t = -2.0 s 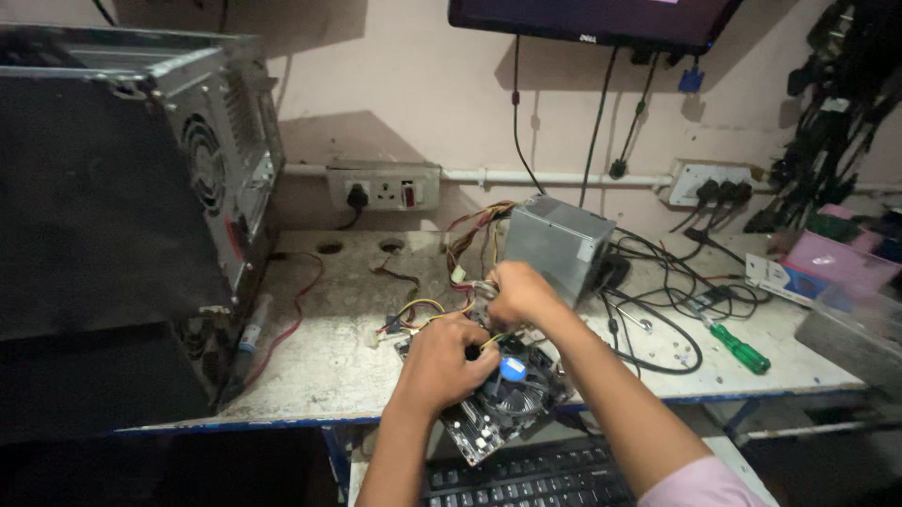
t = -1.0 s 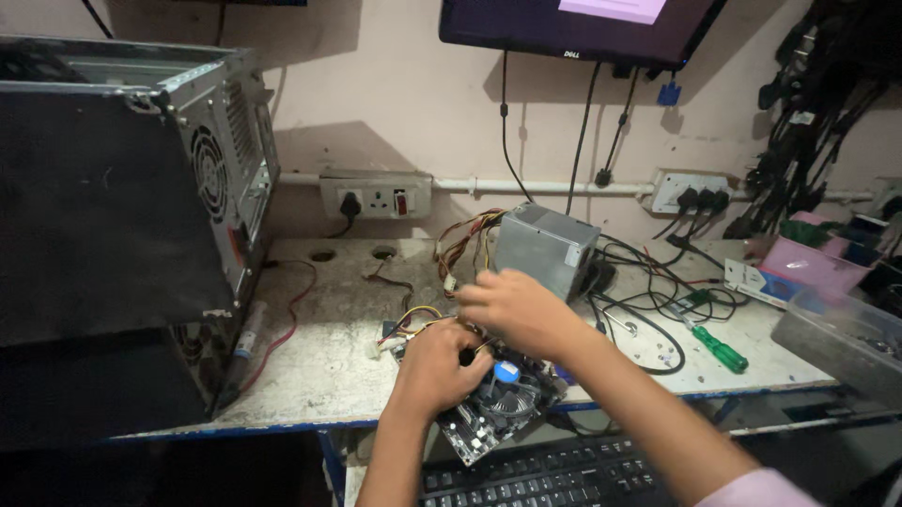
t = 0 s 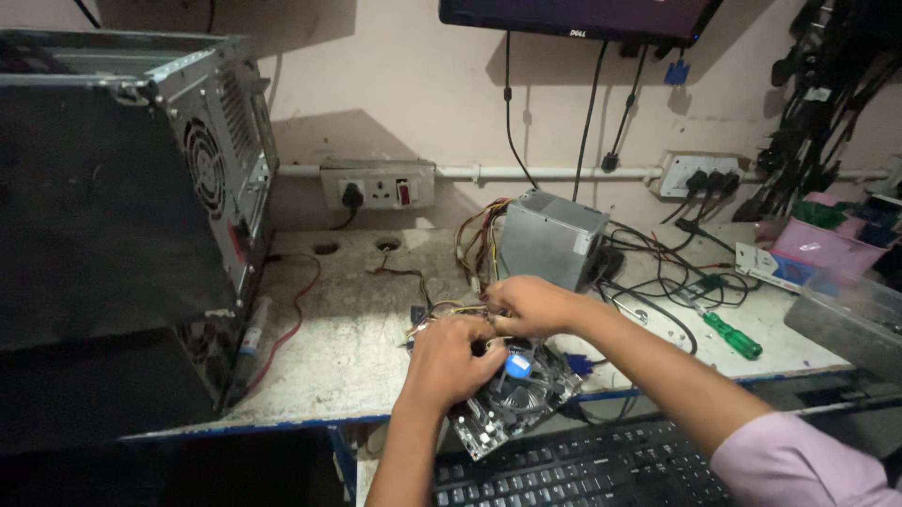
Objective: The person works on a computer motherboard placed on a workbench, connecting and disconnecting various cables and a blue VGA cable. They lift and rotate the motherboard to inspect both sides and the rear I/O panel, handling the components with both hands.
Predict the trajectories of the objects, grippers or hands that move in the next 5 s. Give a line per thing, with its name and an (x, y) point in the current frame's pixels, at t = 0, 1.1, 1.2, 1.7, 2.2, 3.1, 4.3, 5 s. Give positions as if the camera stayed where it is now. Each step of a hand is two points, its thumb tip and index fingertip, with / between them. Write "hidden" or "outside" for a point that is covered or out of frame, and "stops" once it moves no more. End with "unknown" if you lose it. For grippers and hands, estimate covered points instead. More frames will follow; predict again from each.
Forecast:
black motherboard with CPU fan: (496, 390) (497, 384) (487, 384) (477, 370) (479, 413) (443, 289) (550, 309) (561, 323)
multicolored power supply cable bundle: (482, 287) (490, 286) (464, 253) stops
left hand: (501, 346)/(493, 341) (470, 305)/(471, 303) (435, 292)/(440, 291) (402, 288)/(404, 294) (356, 286)/(374, 254) (404, 301)/(421, 291) (530, 337)/(527, 276) (526, 313)/(522, 286)
right hand: (498, 328)/(503, 316) (525, 320)/(514, 293) (517, 383)/(505, 312) (515, 451)/(489, 343) (532, 487)/(507, 379) (462, 368)/(470, 305) (578, 304)/(572, 276) (582, 299)/(553, 289)

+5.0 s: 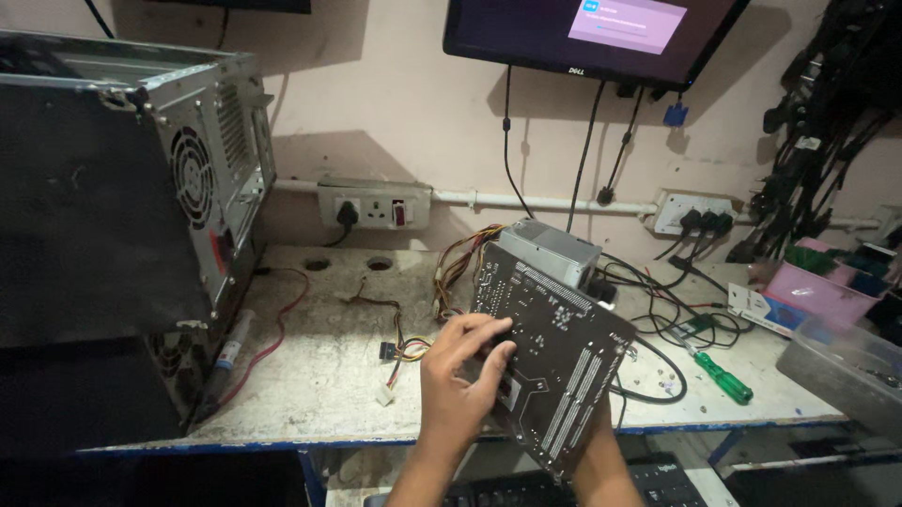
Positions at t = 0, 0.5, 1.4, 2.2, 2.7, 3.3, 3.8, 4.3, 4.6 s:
black motherboard with CPU fan: (547, 359) (523, 370) (492, 369) (500, 372) stops
left hand: (509, 348)/(506, 320) (493, 348)/(490, 335) (471, 342)/(469, 344) (479, 354)/(480, 331) (476, 350)/(472, 335) (478, 357)/(476, 334) (481, 356)/(483, 333) (480, 349)/(476, 340) (480, 350)/(478, 339)
right hand: (570, 335)/(542, 323) (555, 359)/(533, 336) (520, 382)/(507, 342) (526, 377)/(512, 340) (529, 378)/(519, 333) (530, 373)/(524, 330) (524, 374)/(514, 344) (544, 376)/(521, 338) (546, 377)/(523, 337)

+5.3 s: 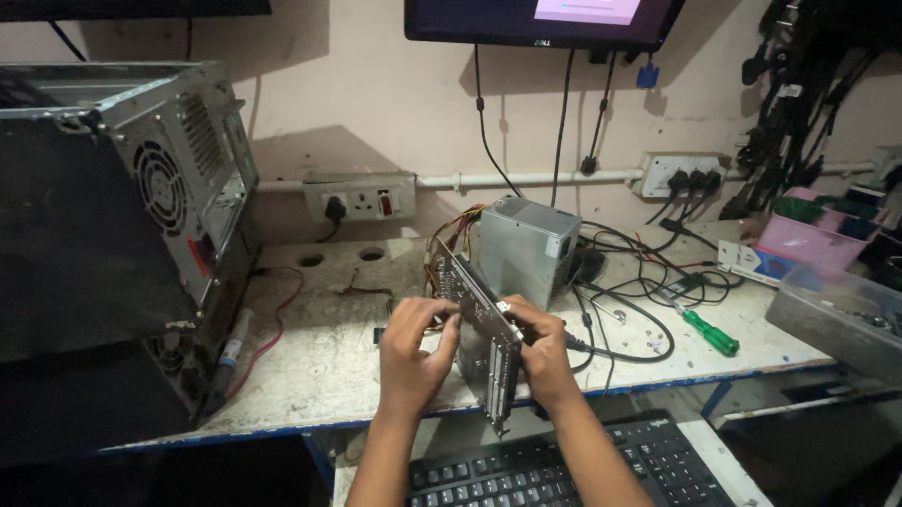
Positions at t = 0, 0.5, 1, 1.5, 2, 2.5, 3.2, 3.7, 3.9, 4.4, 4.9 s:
black motherboard with CPU fan: (479, 335) (474, 336) (464, 323) (474, 327) (460, 331) (465, 337) (464, 333) (462, 325) (457, 325) (427, 315) (449, 319)
left hand: (454, 320)/(452, 305) (456, 321)/(430, 284) (446, 318)/(429, 296) (440, 330)/(441, 307) (400, 320)/(445, 292) (440, 340)/(456, 300) (409, 337)/(457, 297) (411, 313)/(443, 307) (400, 308)/(437, 307) (346, 299)/(395, 284) (391, 304)/(426, 296)
right hand: (501, 337)/(490, 315) (518, 323)/(509, 307) (519, 309)/(531, 278) (504, 304)/(541, 273) (481, 323)/(501, 314) (493, 322)/(510, 309) (486, 326)/(500, 319) (477, 328)/(493, 317) (473, 330)/(487, 320) (460, 342)/(469, 328) (618, 291)/(621, 282)

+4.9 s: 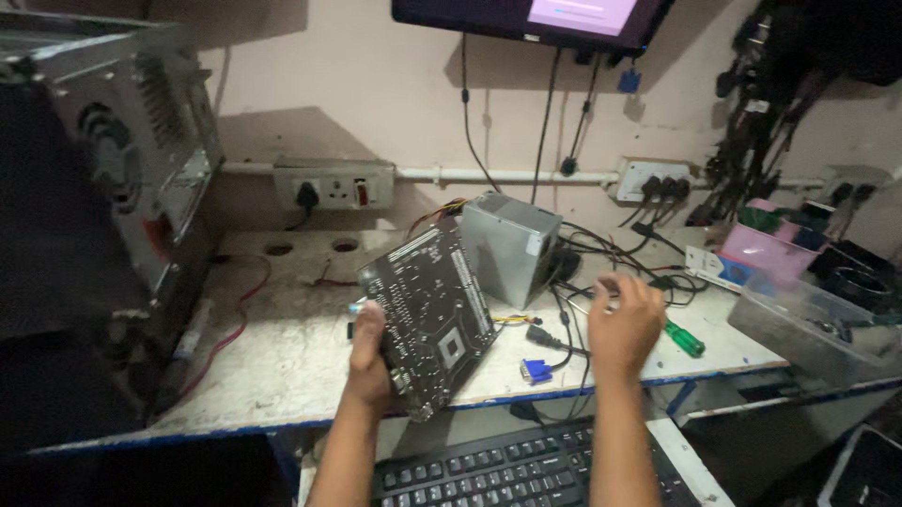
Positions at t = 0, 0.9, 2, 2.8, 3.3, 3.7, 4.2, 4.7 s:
black motherboard with CPU fan: (427, 317) (430, 319) (425, 316) (427, 320) (431, 316) (429, 319) (438, 319) (448, 326)
small shiny metal piece: hidden hidden (588, 312) (589, 313) (528, 321) hidden hidden hidden
left hand: (368, 300)/(403, 292) (373, 305)/(410, 295) (368, 307)/(403, 292) (367, 309)/(407, 302) (357, 302)/(409, 292) (367, 309)/(410, 295) (383, 307)/(425, 298) (401, 320)/(426, 314)
right hand: (595, 291)/(598, 283) (585, 316)/(585, 305) (585, 320)/(580, 302) (594, 313)/(588, 301) (509, 295)/(517, 286) (442, 345)/(451, 325) (451, 335)/(460, 324) (464, 317)/(471, 310)

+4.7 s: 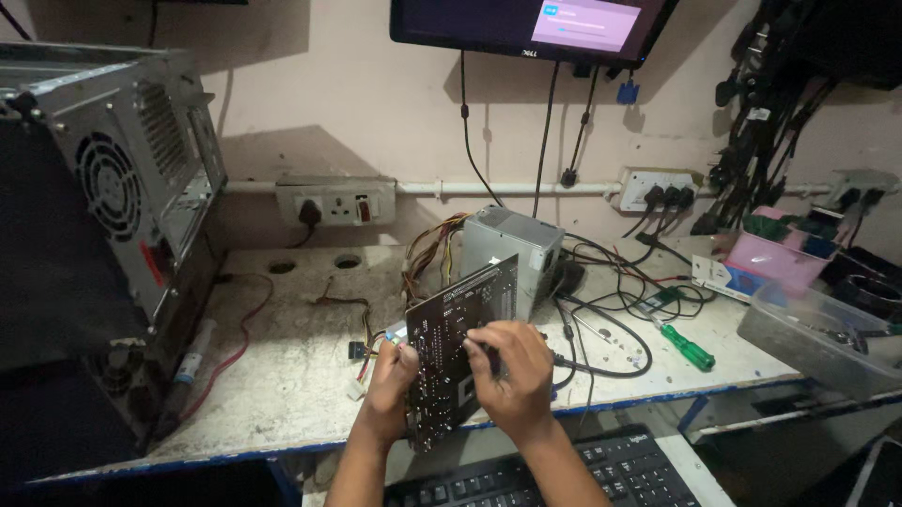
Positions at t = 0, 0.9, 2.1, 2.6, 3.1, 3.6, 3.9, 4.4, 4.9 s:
black motherboard with CPU fan: (454, 349) (453, 357) (451, 362) (459, 366) (463, 367) (442, 364) (440, 366) (440, 364) (429, 361)
left hand: (405, 343)/(431, 336) (416, 366)/(449, 316) (434, 361)/(440, 311) (453, 352)/(454, 318) (452, 347)/(456, 318) (421, 348)/(430, 324) (423, 363)/(437, 359) (421, 353)/(438, 352) (408, 350)/(425, 346)
right hand: (470, 341)/(477, 333) (471, 350)/(490, 336) (476, 346)/(490, 331) (496, 342)/(511, 331) (487, 333)/(487, 314) (470, 342)/(468, 313) (481, 330)/(489, 297) (479, 343)/(474, 307) (472, 352)/(457, 323)

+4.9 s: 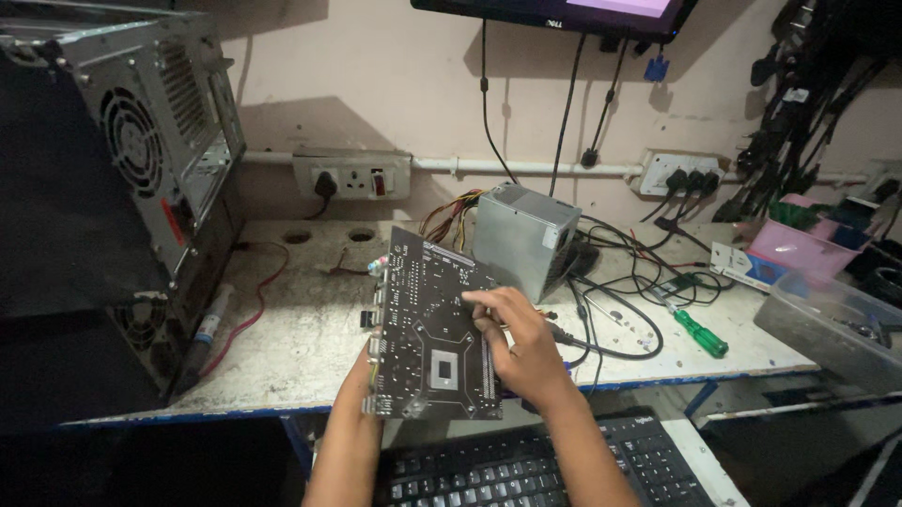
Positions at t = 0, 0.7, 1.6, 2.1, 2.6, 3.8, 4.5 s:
black motherboard with CPU fan: (437, 331) (446, 350) (430, 345) (437, 341) (440, 349) stops
left hand: (416, 319)/(433, 317) (427, 321)/(442, 317) (422, 316)/(433, 308) (429, 314)/(439, 311) (439, 321)/(450, 324) (444, 313)/(460, 306) (450, 313)/(465, 310)
right hand: (481, 323)/(466, 294) (508, 294)/(497, 290) (489, 298)/(475, 289) (477, 308)/(491, 285) (473, 322)/(482, 295) (469, 326)/(483, 279) (470, 326)/(484, 275)

